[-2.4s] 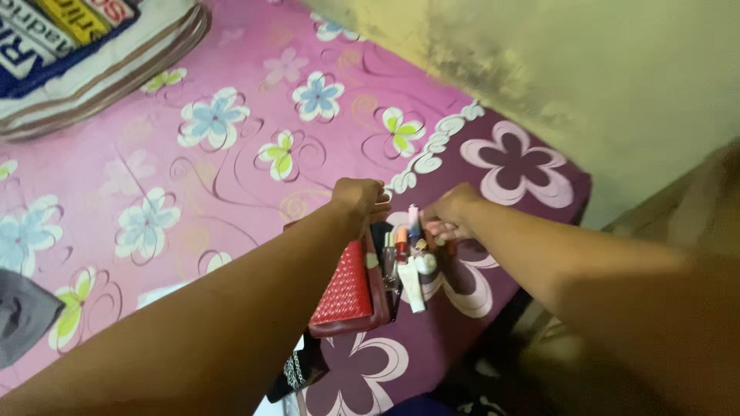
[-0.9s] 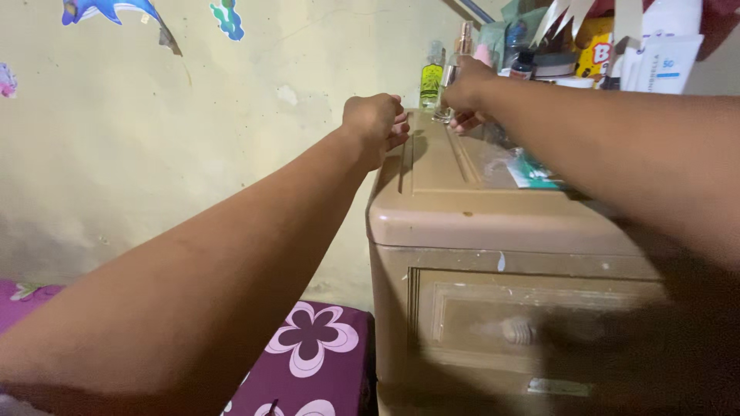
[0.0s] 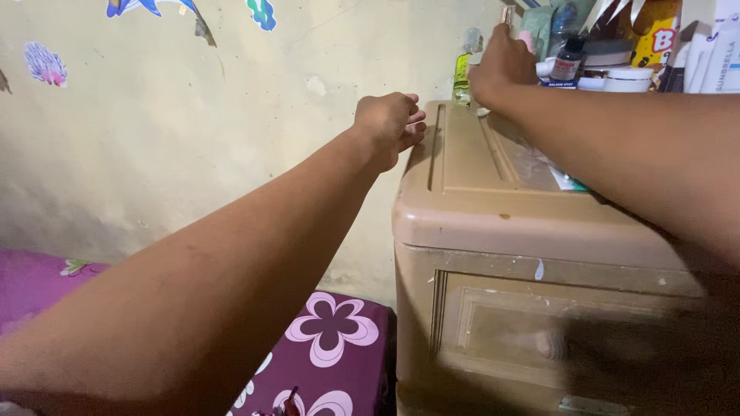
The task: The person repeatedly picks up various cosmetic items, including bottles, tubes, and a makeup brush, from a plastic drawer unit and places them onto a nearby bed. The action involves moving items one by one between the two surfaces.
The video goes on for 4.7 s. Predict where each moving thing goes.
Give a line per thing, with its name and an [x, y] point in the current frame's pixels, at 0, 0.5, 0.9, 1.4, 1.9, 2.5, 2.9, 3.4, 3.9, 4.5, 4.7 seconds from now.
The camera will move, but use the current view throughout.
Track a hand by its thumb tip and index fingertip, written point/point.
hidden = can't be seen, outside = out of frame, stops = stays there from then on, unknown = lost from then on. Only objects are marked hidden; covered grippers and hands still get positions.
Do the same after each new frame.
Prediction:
clear perfume bottle with silver cap: [478, 90] [445, 84] [416, 78] [277, 151] [217, 234] [250, 357] [271, 381] [284, 415] [295, 412] outside outside
left hand: [406, 105]/[416, 104] [394, 106]/[405, 104] [361, 124]/[374, 125] [244, 178]/[266, 180] [185, 260]/[211, 269] [155, 363]/[174, 370] [148, 383]/[167, 387] [180, 395]/[194, 400] [187, 401]/[202, 406] [195, 350]/[210, 355] [203, 328]/[217, 332]
right hand: [475, 71]/[498, 40] [461, 86]/[482, 63] [418, 20]/[431, 45] [252, 106]/[273, 136] [171, 227]/[199, 241] [220, 355]/[229, 352] [248, 383]/[253, 374] [262, 414]/[265, 399] [275, 396]/[282, 399] [289, 355]/[286, 355] [275, 329]/[276, 330]

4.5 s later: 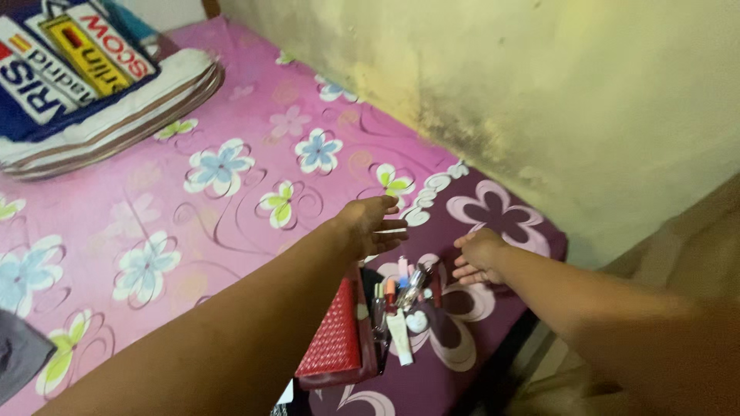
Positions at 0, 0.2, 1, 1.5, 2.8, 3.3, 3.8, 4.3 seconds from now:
left hand: [395, 198]/[400, 209] [416, 180]/[421, 190] outside unknown
right hand: [465, 249]/[457, 245] [472, 217]/[466, 217] outside unknown

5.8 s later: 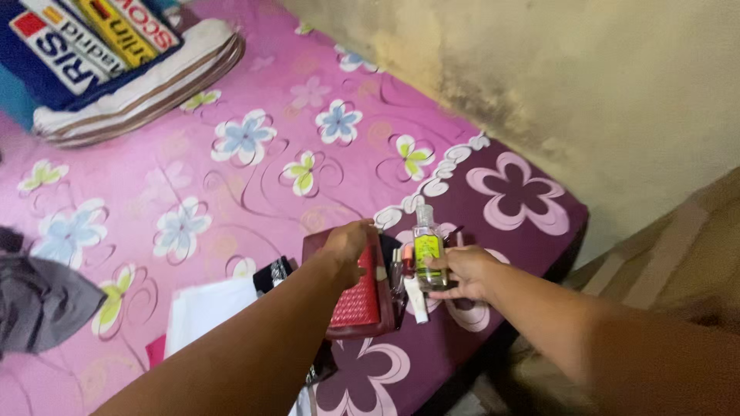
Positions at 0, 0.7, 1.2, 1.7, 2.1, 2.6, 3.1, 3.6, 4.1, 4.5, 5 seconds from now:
clear bottle with yellow-green label: [429, 251] [414, 296] [421, 315] stops
clear bag of green cotton swabs: hidden hidden hidden hidden hidden hidden hidden hidden [690, 37] [456, 193] [419, 271]
left hand: [367, 226]/[375, 224] [368, 262]/[378, 264] [380, 245]/[388, 251] [508, 164]/[509, 171] outside unknown
right hand: [427, 262]/[428, 259] [411, 311]/[419, 307] [431, 293]/[431, 293] [520, 218]/[512, 211] outside unknown

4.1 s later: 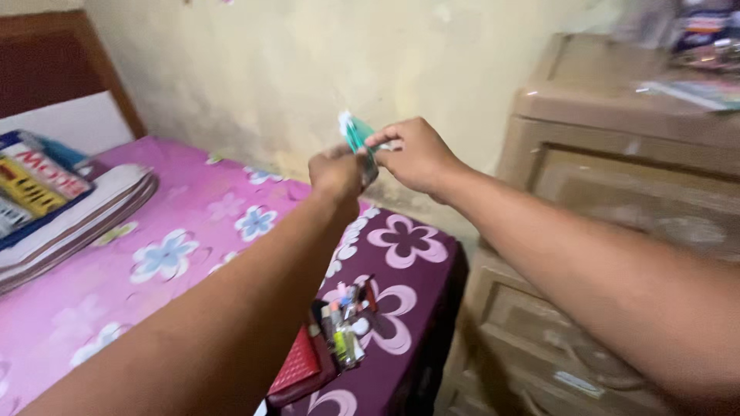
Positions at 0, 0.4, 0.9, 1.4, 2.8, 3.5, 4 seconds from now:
clear bag of green cotton swabs: [358, 141] [323, 229] [330, 299] [331, 308] stops
green and pink Miki packet: [696, 94] [696, 94] [696, 94] [696, 94] [696, 94] outside [693, 30]
left hand: [367, 148]/[367, 146] [307, 245]/[304, 236] [261, 302]/[272, 299] [259, 309]/[265, 313] outside/[668, 0] outside [668, 33]/[645, 48]
right hand: [379, 160]/[371, 142] [339, 237]/[338, 231] [349, 301]/[346, 299] [355, 317]/[356, 320] outside outside outside

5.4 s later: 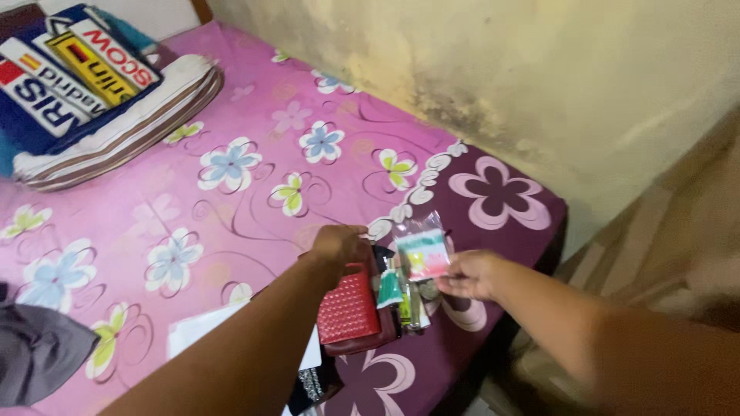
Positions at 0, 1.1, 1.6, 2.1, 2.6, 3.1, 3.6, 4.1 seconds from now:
green and pink Miki packet: [422, 252] [387, 289] stops
left hand: [359, 229]/[368, 232] [341, 261]/[352, 261] [454, 200]/[462, 197] [687, 87]/[691, 96] unknown
right hand: [448, 269]/[440, 264] [418, 286]/[417, 290] [493, 185]/[487, 176] outside unknown

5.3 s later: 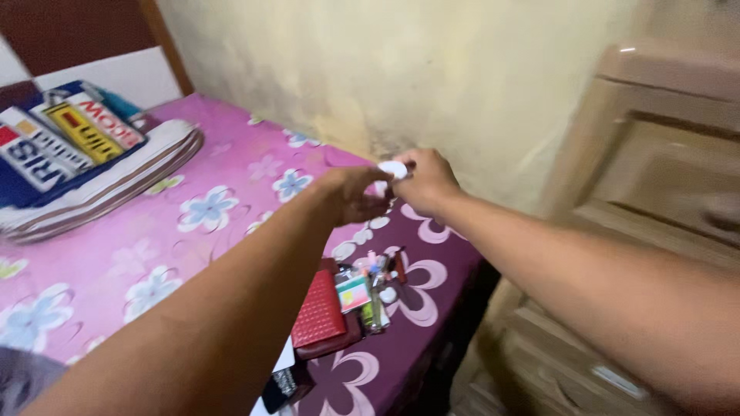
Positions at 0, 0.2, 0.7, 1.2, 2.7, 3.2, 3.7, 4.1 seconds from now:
small white cream jar: [392, 174] [370, 220] [378, 288] [361, 336] [403, 355] stops
left hand: [390, 177]/[389, 188] [338, 209]/[335, 220] [308, 236]/[308, 246] [305, 258]/[304, 264] outside outside outside outside
right hand: [391, 185]/[392, 172] [368, 236]/[374, 214] [378, 304]/[372, 280] [360, 347]/[360, 324] [662, 21]/outside outside outside outside

